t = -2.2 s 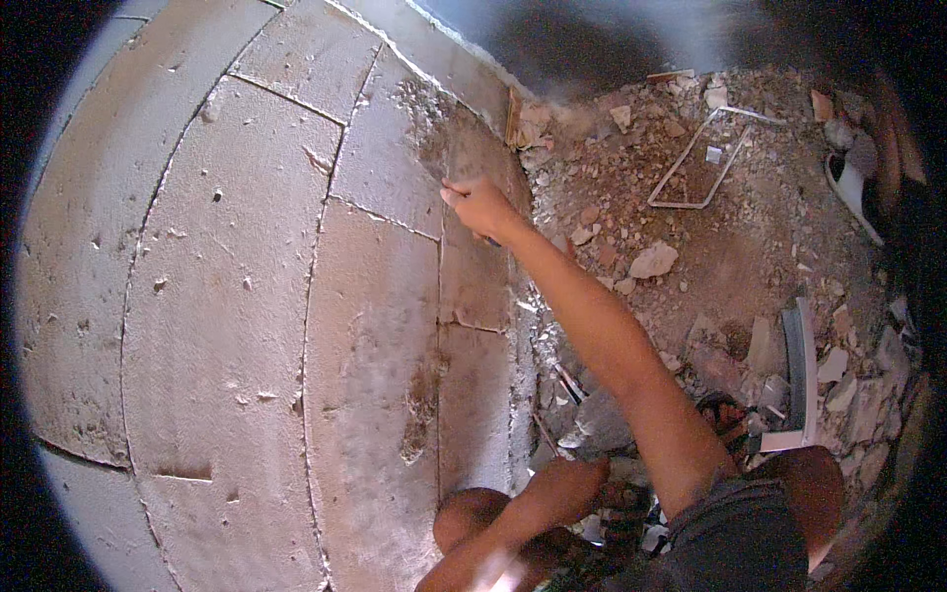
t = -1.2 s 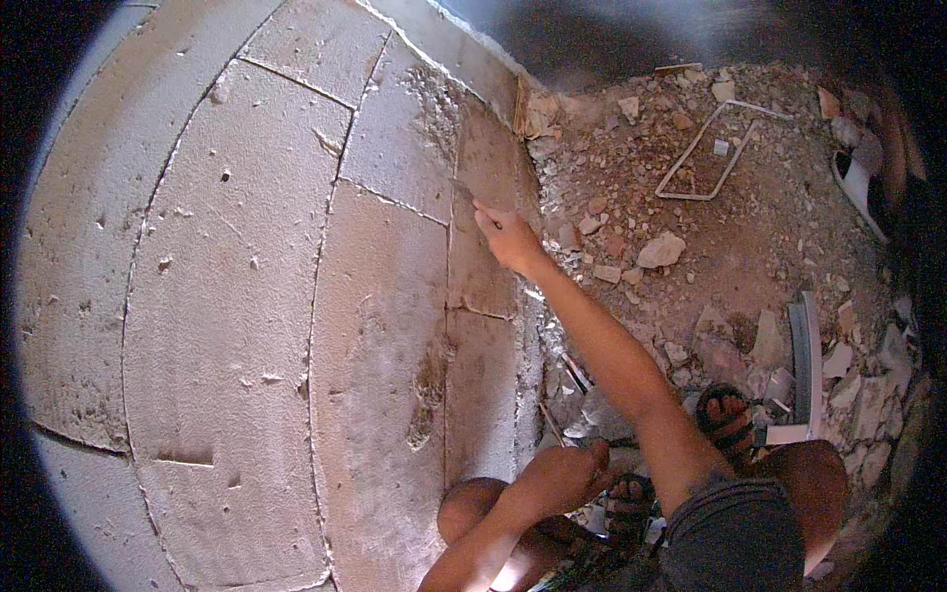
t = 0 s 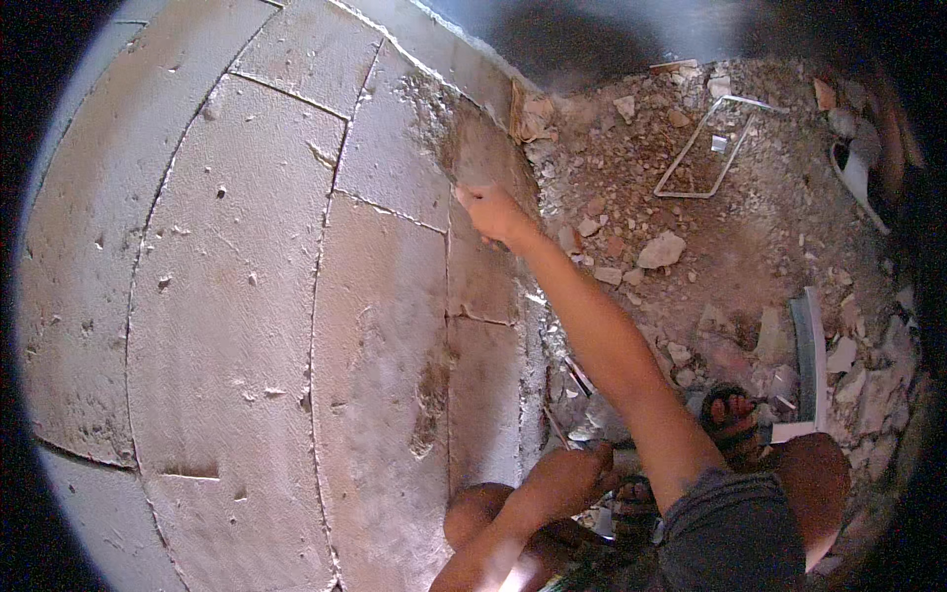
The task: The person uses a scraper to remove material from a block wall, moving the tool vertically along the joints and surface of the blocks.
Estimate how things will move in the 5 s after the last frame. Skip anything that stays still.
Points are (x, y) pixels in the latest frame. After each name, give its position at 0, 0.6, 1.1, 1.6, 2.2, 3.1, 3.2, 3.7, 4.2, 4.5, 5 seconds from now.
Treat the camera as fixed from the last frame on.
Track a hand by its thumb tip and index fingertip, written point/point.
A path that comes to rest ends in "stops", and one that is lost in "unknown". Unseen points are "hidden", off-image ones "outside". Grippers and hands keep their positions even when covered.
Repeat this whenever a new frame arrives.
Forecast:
metal scraper with green and black handle: (460, 189) (460, 179) (451, 155) (437, 154) (459, 159) (455, 139) (458, 137) (446, 138) (441, 136) (432, 124) (446, 104)
right hand: (456, 188)/(456, 195) (455, 179)/(458, 177) (443, 160)/(445, 165) (430, 155)/(435, 172) (451, 162)/(451, 171) (443, 140)/(445, 137) (445, 139)/(445, 135) (437, 139)/(440, 150) (429, 140)/(433, 153) (427, 129)/(431, 140) (430, 122)/(434, 137)

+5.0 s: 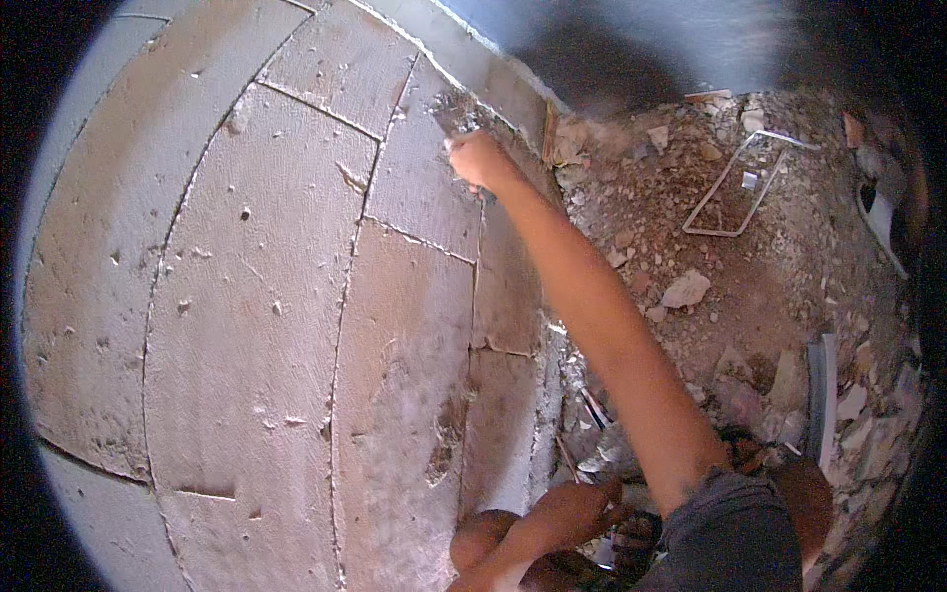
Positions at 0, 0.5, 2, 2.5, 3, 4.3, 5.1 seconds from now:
metal scraper with green and black handle: (451, 138) (425, 143) (436, 124) (430, 166) (426, 159) (441, 148) (433, 168)
left hand: (616, 508)/(605, 493) (608, 504)/(600, 485) (609, 497)/(596, 485) (604, 497)/(595, 475) (603, 500)/(596, 476) (610, 503)/(601, 488) (605, 509)/(586, 494)
right hand: (434, 157)/(439, 171) (416, 157)/(419, 170) (428, 137)/(431, 145) (424, 180)/(426, 167) (424, 171)/(428, 177) (433, 152)/(442, 170) (428, 172)/(432, 193)

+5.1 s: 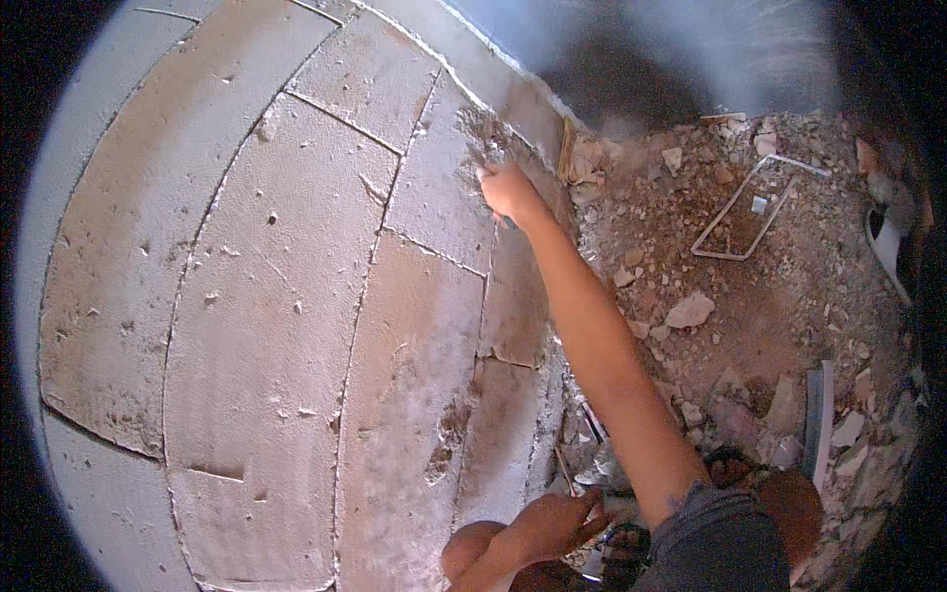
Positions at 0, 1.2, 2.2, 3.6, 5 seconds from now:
metal scraper with green and black handle: (484, 169) (477, 181) (524, 177) (496, 231) (526, 243)
right hand: (479, 173)/(481, 194) (466, 194)/(470, 200) (513, 188)/(515, 183) (496, 244)/(491, 220) (527, 249)/(519, 231)

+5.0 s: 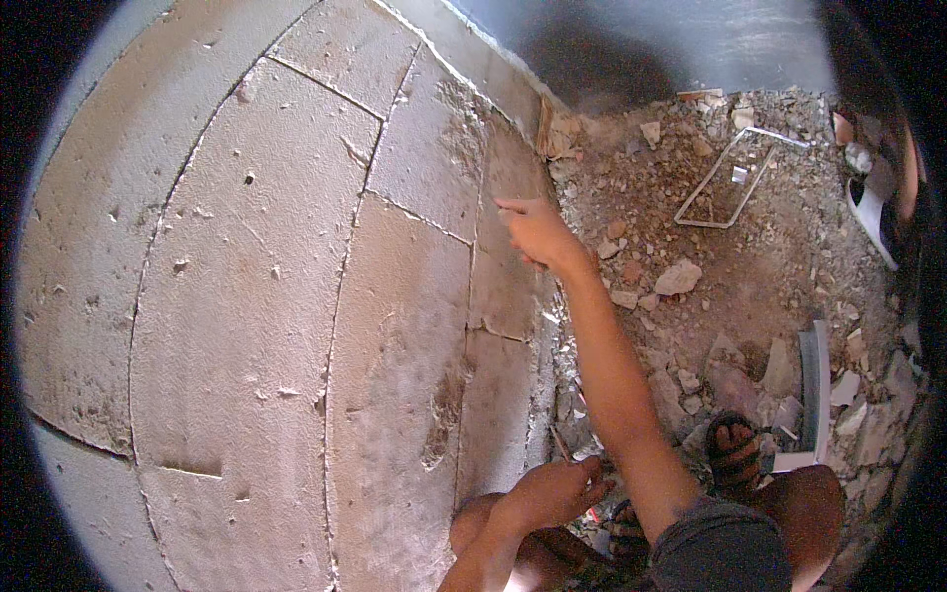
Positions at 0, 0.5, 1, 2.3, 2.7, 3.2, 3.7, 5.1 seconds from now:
metal scraper with green and black handle: (505, 212) (516, 201) (492, 212) (491, 198) (493, 187) (489, 184) (482, 152) (474, 148)
right hand: (506, 216)/(496, 200) (513, 209)/(508, 200) (488, 225)/(489, 213) (488, 206)/(492, 194) (490, 198)/(493, 184) (481, 193)/(484, 179) (477, 161)/(478, 155) (468, 157)/(467, 150)

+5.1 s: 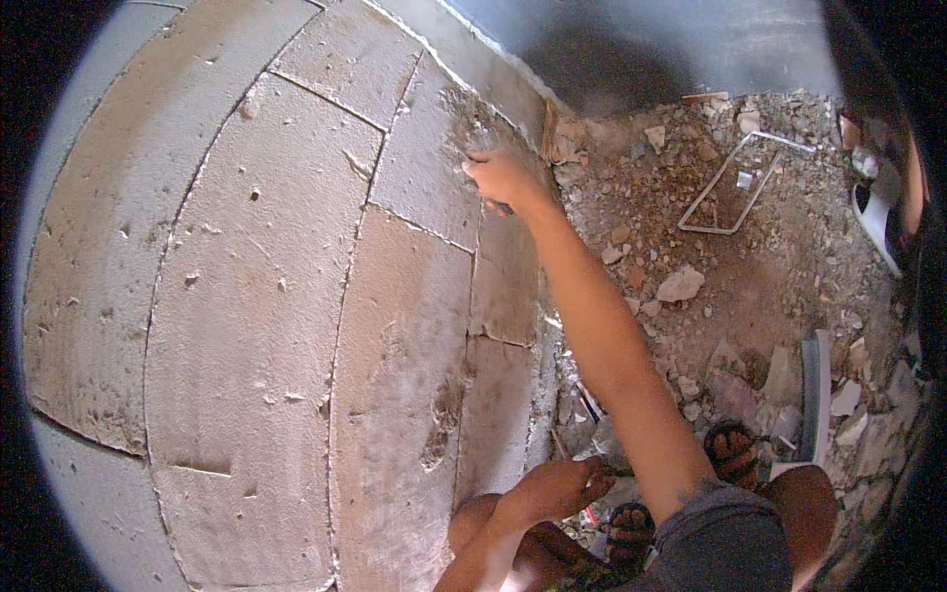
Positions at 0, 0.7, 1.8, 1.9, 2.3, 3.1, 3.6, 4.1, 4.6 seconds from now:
metal scraper with green and black handle: (471, 160) (486, 161) (499, 185) (508, 180) (506, 183) (502, 160) (484, 193) (617, 292) (576, 340)
left hand: (608, 485)/(598, 478) (611, 482)/(595, 476) (604, 483)/(590, 476) (607, 482)/(590, 477) (605, 483)/(589, 480) (605, 482)/(591, 474) (596, 481)/(579, 477) (643, 511)/(628, 498) outside
right hand: (465, 170)/(465, 161) (480, 172)/(479, 169) (502, 195)/(494, 182) (508, 187)/(501, 175) (506, 189)/(503, 178) (500, 169)/(498, 164) (486, 205)/(482, 196) (615, 265)/(611, 281) (574, 355)/(572, 320)

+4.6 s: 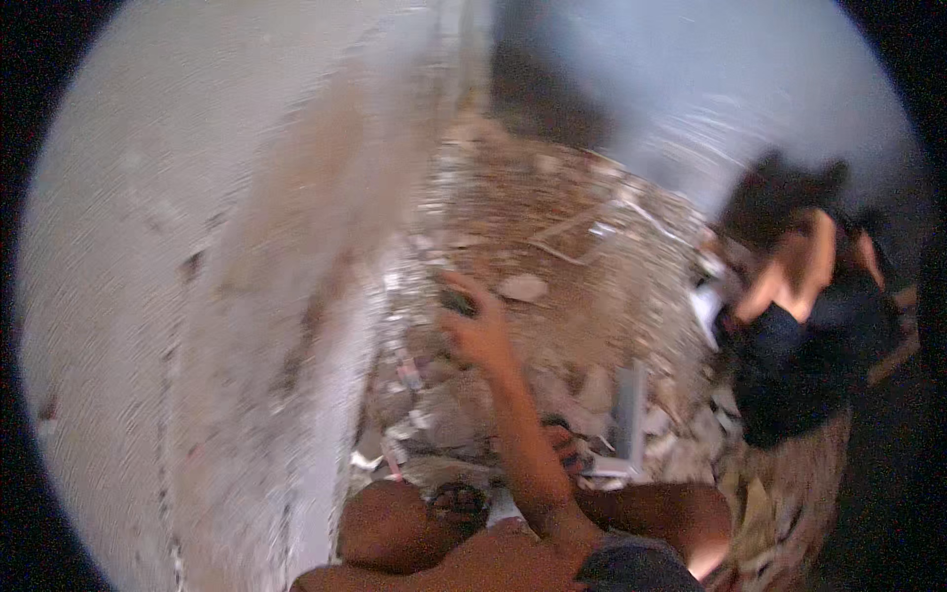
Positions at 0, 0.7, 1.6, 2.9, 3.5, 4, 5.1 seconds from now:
metal scraper with green and black handle: (456, 300) hidden (568, 296) (430, 484) (398, 529) (419, 457) (360, 486)
left hand: (562, 567)/(544, 548) (565, 517)/(535, 503) (623, 550)/(594, 536) (482, 570)/(461, 567) (494, 584)/(483, 561) outside outside
right hand: (452, 314)/(455, 281) (628, 50)/(626, 59) (586, 236)/(572, 209) (420, 461)/(417, 453) (396, 527)/(394, 525) (416, 474)/(414, 479) (384, 507)/(370, 480)

